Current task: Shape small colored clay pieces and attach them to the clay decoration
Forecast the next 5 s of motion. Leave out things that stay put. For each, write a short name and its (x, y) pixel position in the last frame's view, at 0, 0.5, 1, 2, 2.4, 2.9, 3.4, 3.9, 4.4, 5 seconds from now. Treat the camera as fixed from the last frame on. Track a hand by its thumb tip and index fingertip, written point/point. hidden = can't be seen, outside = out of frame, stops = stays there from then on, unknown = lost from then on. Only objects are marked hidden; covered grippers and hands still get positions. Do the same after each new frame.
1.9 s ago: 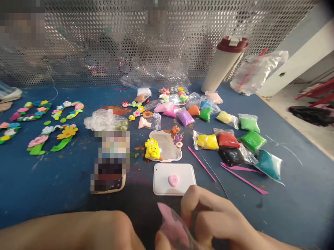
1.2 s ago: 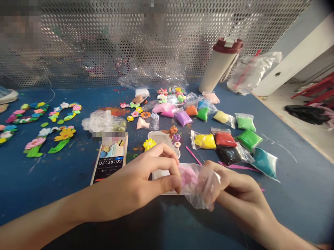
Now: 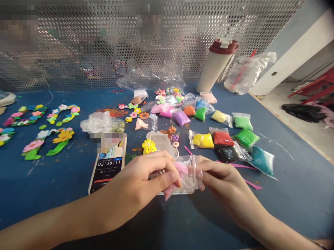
clear zip bag of light pink clay: (182, 176) (182, 186) (179, 188) (179, 170) (178, 164) (185, 174) (181, 186) (187, 192) (190, 205) (203, 127)
left hand: (181, 173)/(177, 195) (183, 180)/(175, 205) (187, 176)/(178, 198) (178, 168)/(175, 188) (176, 163)/(174, 182) (184, 180)/(186, 194) (186, 180)/(187, 194) (193, 195)/(192, 209) (196, 212)/(195, 227) (182, 173)/(179, 177)
right hand: (193, 172)/(188, 180) (186, 187)/(188, 187) (186, 189)/(186, 194) (204, 157)/(210, 150) (200, 157)/(201, 164) (191, 169)/(197, 182) (191, 171)/(201, 186) (192, 178)/(205, 196) (186, 184)/(200, 199) (220, 113)/(218, 121)

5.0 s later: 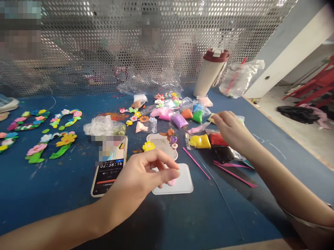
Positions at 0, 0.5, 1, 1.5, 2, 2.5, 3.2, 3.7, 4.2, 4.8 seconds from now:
clear zip bag of light pink clay: (199, 128) (194, 123) stops
small bit of pink clay: hidden (180, 164) (179, 174) (180, 171) (181, 168) (182, 169) (180, 172) (179, 173) (184, 175) (180, 173)
left hand: (181, 170)/(177, 173) (180, 166)/(179, 152) (183, 168)/(182, 151) (181, 167)/(174, 151) (173, 159)/(174, 145) (183, 173)/(183, 170) (176, 165)/(176, 174) (179, 168)/(177, 187) (188, 175)/(183, 183) (184, 173)/(178, 176)
right hand: (214, 115)/(213, 123) (185, 170)/(182, 170) (180, 177)/(169, 162) (186, 175)/(181, 160) (180, 174)/(179, 169) (180, 167)/(186, 184) (187, 159)/(179, 176) (182, 177)/(176, 171) (185, 175)/(185, 178) (194, 165)/(184, 160)

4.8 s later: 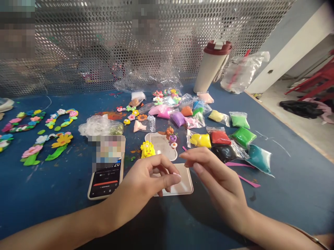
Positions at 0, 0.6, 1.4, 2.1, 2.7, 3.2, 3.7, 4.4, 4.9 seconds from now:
small bit of pink clay: (178, 176) (175, 170) hidden hidden (175, 169) (178, 174) (180, 179) (178, 180) (179, 171)
left hand: (183, 176)/(177, 179) (177, 166)/(184, 182) (191, 195)/(187, 217) (180, 171)/(175, 195) (177, 169)/(177, 189) (187, 183)/(185, 188) (184, 175)/(182, 182) (179, 172)/(180, 181) (176, 168)/(186, 177)
right hand: (193, 167)/(182, 162) (181, 180)/(174, 167) (188, 171)/(182, 170) (180, 171)/(187, 182) (182, 172)/(177, 172) (184, 190)/(174, 180) (183, 179)/(179, 179) (183, 179)/(183, 185) (182, 172)/(185, 173)

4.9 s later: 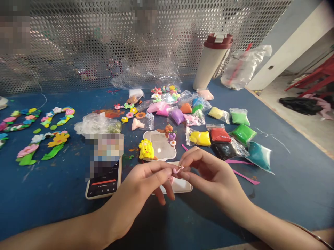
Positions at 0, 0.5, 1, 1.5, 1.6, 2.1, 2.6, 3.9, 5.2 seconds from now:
left hand: (174, 167)/(185, 176) (183, 173)/(180, 182) (179, 169)/(176, 187) (180, 170)/(176, 189) (181, 170)/(176, 190) (180, 171)/(176, 189) (177, 168)/(178, 179) (180, 172)/(177, 181) (178, 170)/(176, 170)
right hand: (181, 172)/(184, 172) (179, 176)/(185, 179) (184, 172)/(189, 185) (183, 173)/(181, 179) (182, 174)/(180, 181) (179, 175)/(177, 181) (180, 169)/(186, 175) (182, 168)/(184, 171) (180, 176)/(182, 180)

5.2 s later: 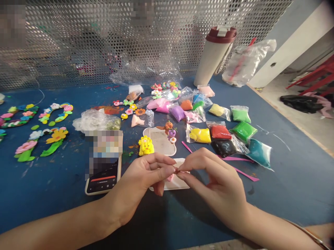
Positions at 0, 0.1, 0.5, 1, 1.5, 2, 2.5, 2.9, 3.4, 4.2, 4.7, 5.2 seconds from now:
small bit of pink clay: (176, 170) (177, 170) (176, 171) (180, 169) (183, 166) (187, 172) (190, 176) (185, 170) (184, 167) (183, 163) (183, 169) (177, 174)
left hand: (178, 166)/(175, 166) (179, 167)/(175, 168) (179, 168)/(176, 169) (180, 170)/(175, 171) (174, 161)/(173, 158) (175, 163)/(173, 162) (179, 167)/(173, 161) (172, 159)/(169, 173) (179, 168)/(176, 174) (182, 173)/(179, 173) (180, 177)/(178, 175) (163, 180)/(169, 181)
right hand: (180, 173)/(182, 176) (181, 173)/(181, 177) (181, 173)/(179, 176) (181, 174)/(180, 179) (181, 169)/(182, 170) (180, 178)/(188, 176) (178, 182)/(190, 179) (180, 170)/(187, 175) (179, 166)/(183, 169) (180, 164)/(182, 165) (178, 171)/(183, 172) (181, 176)/(180, 181)

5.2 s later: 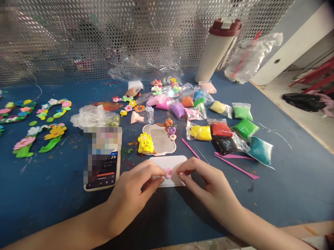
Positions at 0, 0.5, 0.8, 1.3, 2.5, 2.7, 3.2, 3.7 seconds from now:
small bit of pink clay: (176, 172) (167, 170) (166, 170) hidden (168, 170) stops
left hand: (162, 177)/(167, 178) (162, 177)/(168, 176) (162, 176)/(167, 173) (165, 177)/(169, 174) (159, 177)/(160, 167) (158, 177)/(158, 170) (155, 177)/(156, 180) (155, 177)/(157, 182)
right hand: (180, 173)/(179, 178) (175, 175)/(168, 175) (174, 176)/(167, 174) (173, 175)/(165, 174) (173, 178)/(169, 162) (169, 178)/(165, 163) (170, 176)/(165, 170) (171, 176)/(167, 172)

